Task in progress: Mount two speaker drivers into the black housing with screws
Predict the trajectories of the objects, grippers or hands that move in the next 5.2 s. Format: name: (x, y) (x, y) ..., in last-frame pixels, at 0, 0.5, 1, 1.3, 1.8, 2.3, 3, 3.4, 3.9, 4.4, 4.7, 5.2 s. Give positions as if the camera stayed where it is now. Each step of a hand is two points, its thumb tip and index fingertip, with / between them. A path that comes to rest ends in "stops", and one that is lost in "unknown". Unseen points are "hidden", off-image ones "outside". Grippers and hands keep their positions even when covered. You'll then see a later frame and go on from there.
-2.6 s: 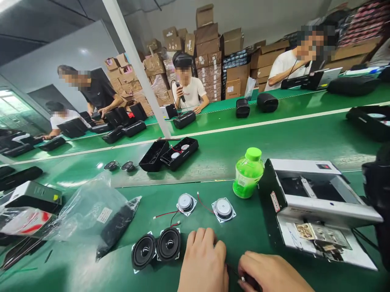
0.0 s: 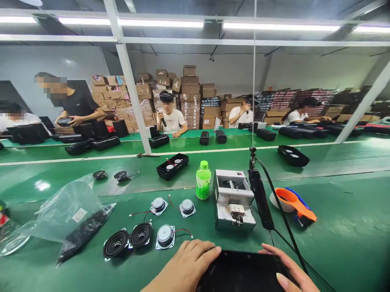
black speaker housing: (244, 274) (233, 268) (222, 262) (222, 262) (222, 262) (222, 262) (222, 262) (222, 262) (222, 262) (222, 262) (222, 262) (238, 274)
silver speaker driver with wires: (187, 208) (187, 208) (187, 208) (180, 212) (183, 212) (202, 230) (248, 274) stops
silver speaker driver with wires: (165, 236) (169, 239) (170, 236) (169, 235) (167, 238) (170, 234) (178, 239) (178, 238) (177, 239) (178, 231) (207, 257) (216, 270)
left hand: (203, 282)/(219, 249) (170, 240)/(172, 237) (177, 240)/(179, 237) (179, 237)/(177, 236) (164, 227)/(168, 231) (169, 235)/(173, 236) (174, 245)/(184, 235) (176, 245)/(184, 234) (173, 244)/(180, 234) (174, 236)/(179, 224) (198, 261)/(203, 244) (212, 284)/(218, 260)

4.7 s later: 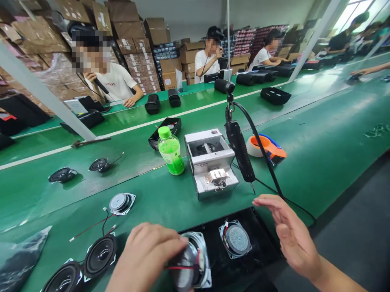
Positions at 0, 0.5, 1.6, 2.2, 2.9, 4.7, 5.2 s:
black speaker housing: (224, 251) (229, 247) (228, 246) (229, 247) (228, 246) (215, 249) (214, 250)
silver speaker driver with wires: (190, 261) (205, 251) (205, 248) (206, 250) (207, 248) hidden hidden
left hand: (179, 270)/(182, 243) (203, 262)/(205, 239) (199, 260)/(206, 241) (204, 261)/(205, 241) (200, 253)/(203, 254) (217, 250)/(224, 226) (221, 259)/(223, 229)
right hand: (281, 223)/(261, 203) (277, 218)/(256, 202) (270, 213)/(253, 202) (271, 212)/(252, 205) (271, 212)/(251, 206) (250, 152)/(240, 143) (249, 156)/(239, 147)

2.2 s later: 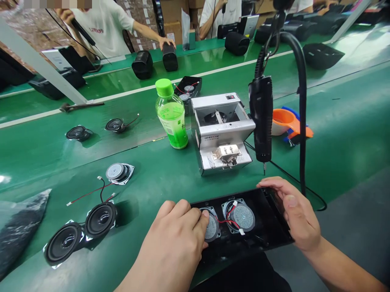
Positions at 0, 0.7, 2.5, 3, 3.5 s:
black speaker housing: (233, 225) (232, 222) (209, 231) (208, 231) (217, 222)
silver speaker driver with wires: (240, 217) (240, 217) (233, 218) stops
black electric screwdriver: (261, 118) (261, 118) (273, 115) (270, 118) (301, 121)
left hand: (204, 233)/(207, 217) (200, 227)/(203, 228) (217, 225)/(228, 205) (220, 232)/(226, 206) (233, 243)/(235, 205)
right hand: (286, 196)/(262, 186) (286, 195)/(261, 187) (279, 124)/(263, 113) (277, 129)/(260, 118) (321, 114)/(279, 111)

